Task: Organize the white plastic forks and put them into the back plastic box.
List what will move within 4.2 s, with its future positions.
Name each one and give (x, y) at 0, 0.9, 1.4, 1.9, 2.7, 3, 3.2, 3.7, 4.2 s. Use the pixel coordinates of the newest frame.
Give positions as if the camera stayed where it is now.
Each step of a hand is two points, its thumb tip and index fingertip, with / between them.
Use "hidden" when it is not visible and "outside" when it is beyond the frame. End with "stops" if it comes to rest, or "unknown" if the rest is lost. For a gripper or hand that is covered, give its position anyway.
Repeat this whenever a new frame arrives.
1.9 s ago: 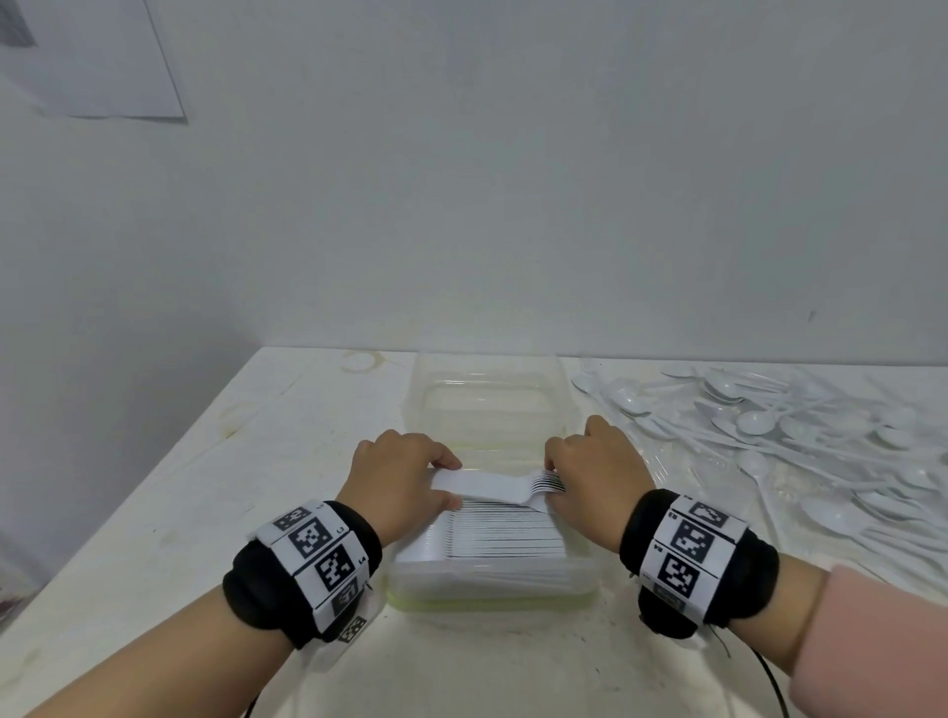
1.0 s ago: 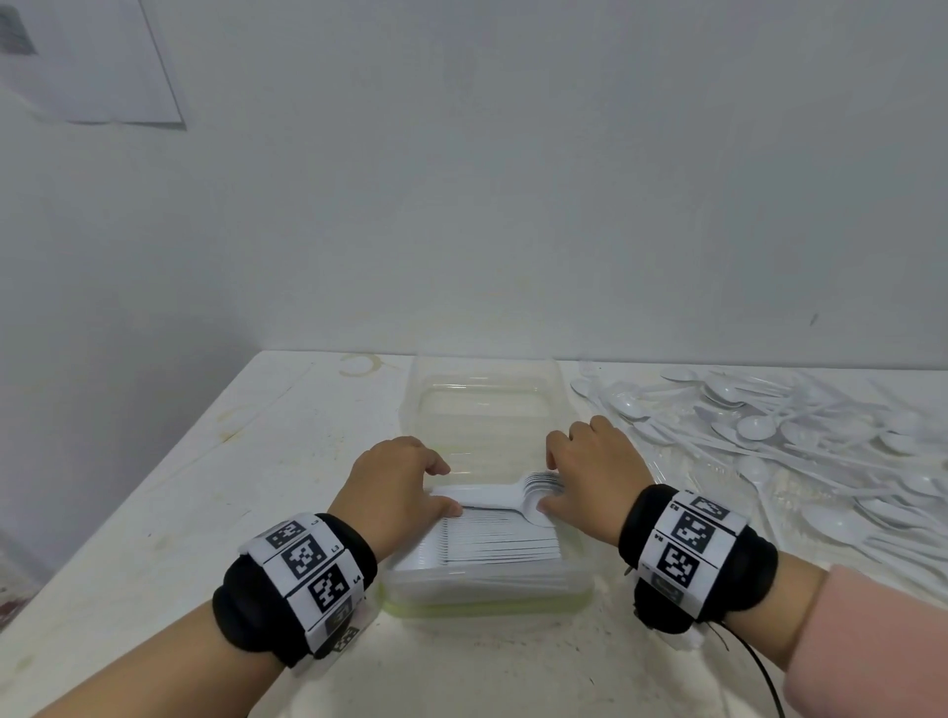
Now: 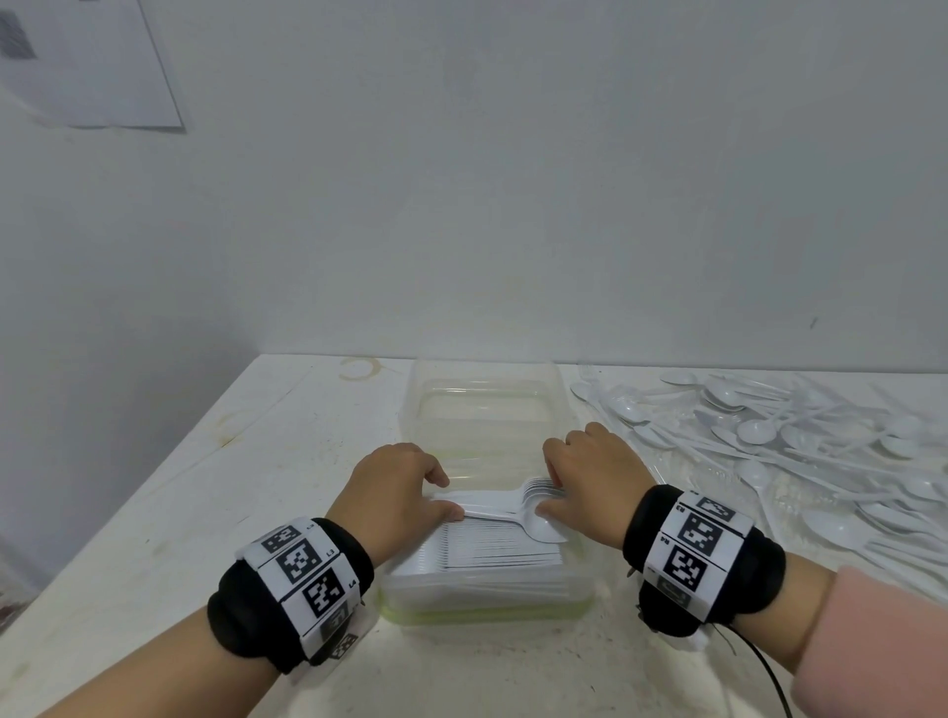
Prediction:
stack of white plastic spoons: (498, 505) (500, 502) (498, 501) (496, 500) (520, 502) stops
left hand: (468, 502)/(451, 477) (460, 492)/(443, 493) (461, 491)/(449, 492) (463, 491)/(449, 491) (440, 456)/(424, 471) (608, 488)/(581, 500) (757, 513)/(726, 521) (928, 512)/(875, 478) (904, 497)/(880, 483)
right hand: (533, 489)/(554, 470) (543, 487)/(560, 472) (542, 491)/(553, 464) (574, 541)/(566, 487) (650, 487)/(680, 492) (785, 544)/(812, 552) (893, 552)/(920, 559) outside outside

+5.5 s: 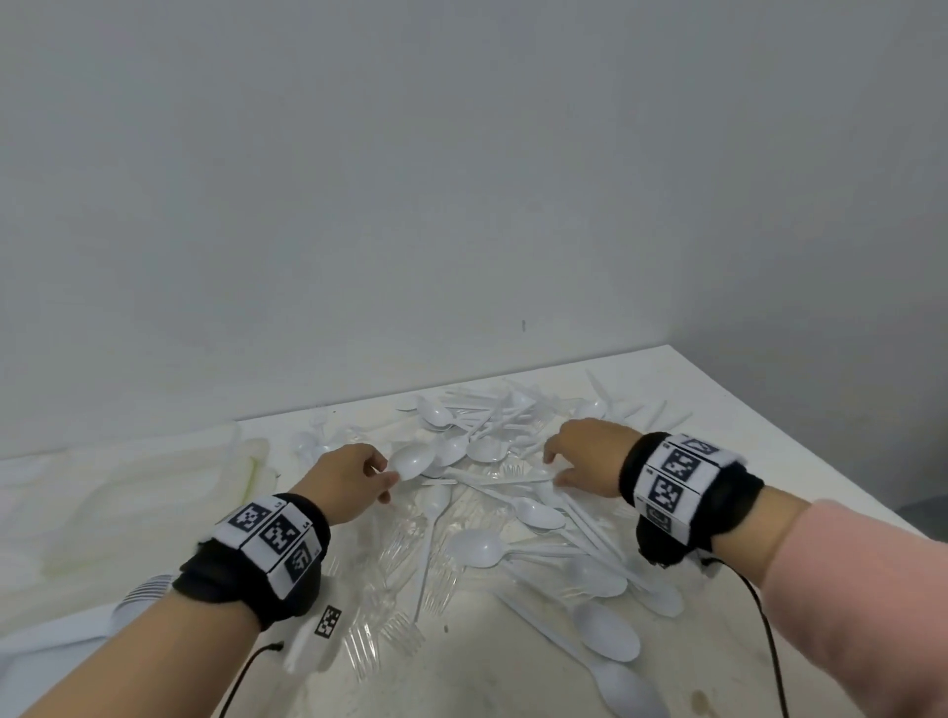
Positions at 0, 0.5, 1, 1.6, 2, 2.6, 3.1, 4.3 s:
loose bunch of white plastic spoons: (406, 463) (408, 444) (423, 385) (427, 382) (368, 371) (341, 387) (341, 385) (416, 382)
small nested bunch of white plastic spoons: (518, 480) (503, 453) (518, 426) (503, 409) (473, 386) (443, 396) (445, 342) (478, 405)
left hand: (396, 467)/(389, 474) (398, 448)/(390, 463) (423, 396)/(415, 400) (427, 405)/(406, 393) (362, 398)/(348, 384) (332, 416)/(314, 402) (334, 415)/(336, 417) (415, 407)/(414, 410)
right hand: (548, 477)/(544, 455) (532, 454)/(537, 455) (544, 426)/(541, 429) (531, 408)/(526, 411) (502, 387)/(491, 393) (458, 414)/(474, 408) (451, 354)/(458, 360) (475, 438)/(502, 439)

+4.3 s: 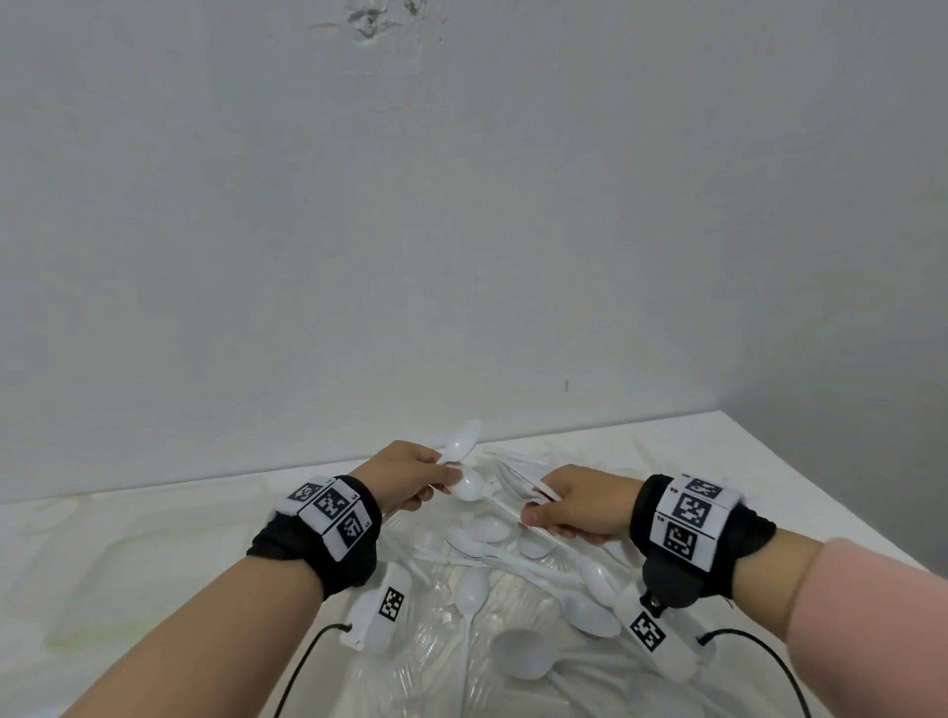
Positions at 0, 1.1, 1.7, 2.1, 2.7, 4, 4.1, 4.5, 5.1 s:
loose bunch of white plastic spoons: (458, 449) (381, 455) (406, 468) (445, 465) (532, 470) (559, 463) (574, 461) (662, 473) (691, 486)
small nested bunch of white plastic spoons: (527, 483) (543, 479) (556, 468) (596, 467) (725, 505) (768, 516) (779, 518) (810, 522) (823, 539)
left hand: (455, 477)/(454, 480) (401, 473)/(403, 480) (414, 478)/(422, 491) (457, 476)/(459, 494) (547, 517)/(531, 498) (574, 491)/(564, 492) (591, 485)/(573, 494) (687, 509)/(658, 517) (696, 542)/(674, 520)
right hand: (522, 519)/(554, 525) (564, 509)/(579, 501) (568, 486)/(574, 495) (582, 502)/(594, 510) (710, 538)/(698, 548) (756, 542)/(736, 552) (766, 546)/(746, 556) (798, 551)/(777, 561) (811, 566)/(789, 576)

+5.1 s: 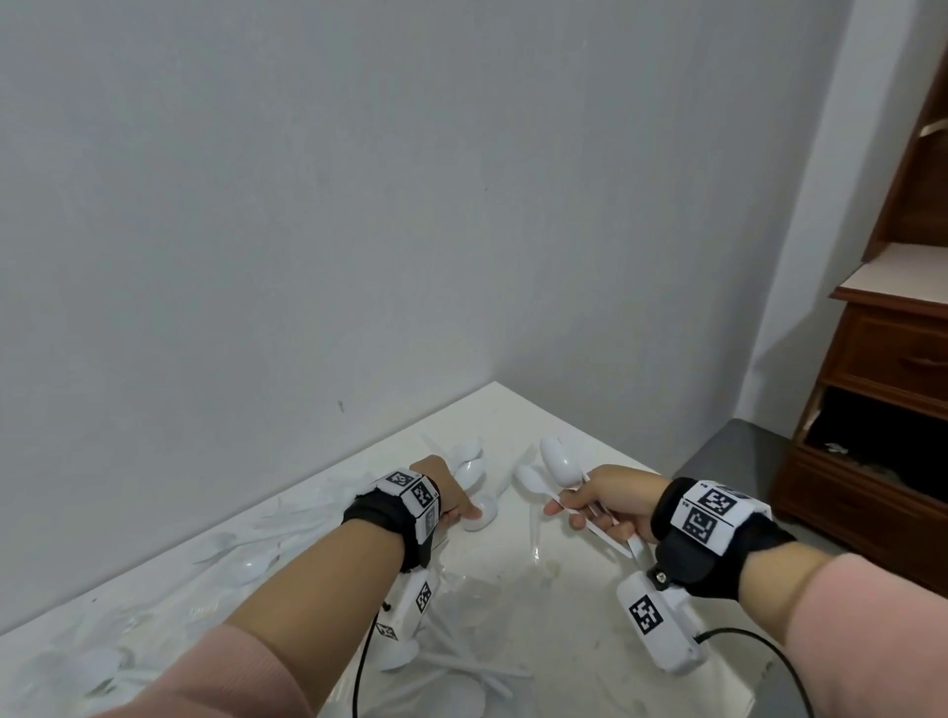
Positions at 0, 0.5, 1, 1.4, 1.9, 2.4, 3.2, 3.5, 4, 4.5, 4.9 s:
loose bunch of white plastic spoons: (467, 468) (451, 452) (230, 584) outside outside outside outside outside outside outside outside
small nested bunch of white plastic spoons: (564, 474) (561, 461) (340, 516) (229, 689) (241, 633) (246, 666) (189, 696) (195, 710) (233, 679) (180, 702) (165, 717)
left hand: (483, 516)/(458, 506) (457, 503)/(441, 493) (245, 667)/(221, 649) outside (22, 707)/(38, 714) (30, 686)/(115, 668) outside/(142, 684) outside/(120, 662) (106, 703)/(160, 675) (61, 691)/(109, 662) outside/(12, 682)
right hand: (562, 500)/(549, 515) (560, 481)/(547, 495) (343, 555)/(352, 554) outside (206, 710)/outside outside outside outside outside outside outside

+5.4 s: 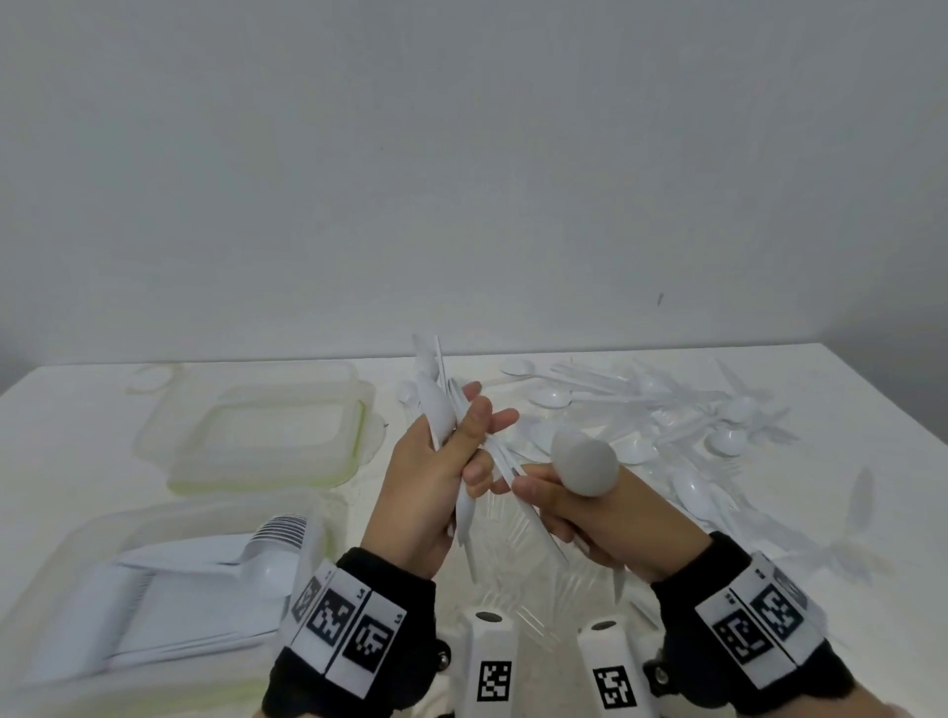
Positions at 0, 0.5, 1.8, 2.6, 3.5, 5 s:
loose bunch of white plastic spoons: (440, 410) (442, 406) (450, 412) (428, 415) (443, 433) (451, 410)
small nested bunch of white plastic spoons: (585, 465) (591, 440) (555, 479) (584, 441) (588, 411) (528, 426)
left hand: (481, 395)/(495, 387) (475, 381)/(487, 372) (487, 403)/(505, 414) (463, 398)/(482, 405) (481, 418)/(495, 416) (491, 401)/(507, 406)
right hand: (521, 475)/(499, 488) (526, 461)/(522, 480) (515, 434)/(511, 437) (570, 385)/(537, 413) (572, 378)/(556, 398) (540, 459)/(513, 415)

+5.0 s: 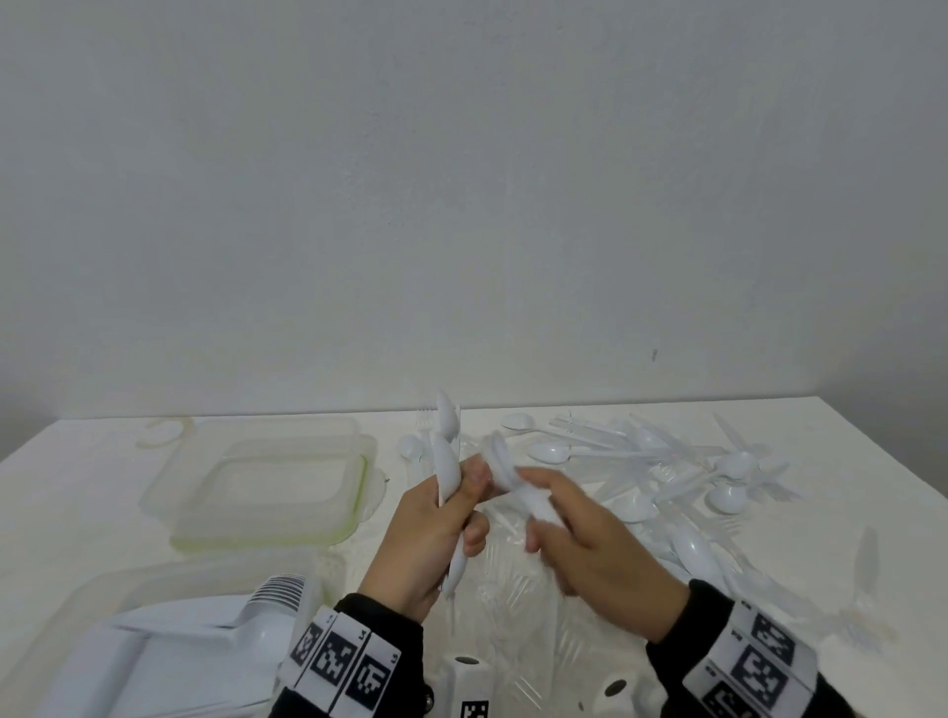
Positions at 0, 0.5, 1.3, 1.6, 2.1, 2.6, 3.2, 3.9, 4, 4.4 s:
loose bunch of white plastic spoons: (447, 469) (499, 490) (445, 469) (443, 475) (460, 483) (478, 492) (456, 437) (431, 445) (432, 446) (441, 455)
small nested bunch of white plastic spoons: (521, 486) (528, 376) (583, 349) (570, 364) (495, 410) (508, 402) (535, 367) (528, 412) (510, 438) (497, 466)
white plastic spoon: hidden (508, 430) (548, 450) (540, 459) (493, 522) (479, 545) (512, 501) (487, 489) (496, 490) (503, 484)
left hand: (485, 461)/(502, 465) (523, 496)/(499, 522) (431, 423)/(475, 471) (445, 443)/(455, 480) (438, 410)/(518, 460) (450, 413)/(531, 429) (480, 423)/(498, 454) (461, 423)/(485, 439) (461, 424)/(483, 438) (472, 435)/(488, 454)
right hand: (534, 519)/(506, 475) (516, 407)/(518, 359) (568, 385)/(570, 335) (552, 401)/(554, 349) (477, 457)/(480, 397) (475, 459)/(497, 384) (517, 435)/(519, 352) (510, 435)/(510, 396) (494, 463)/(489, 424) (497, 493)/(477, 443)

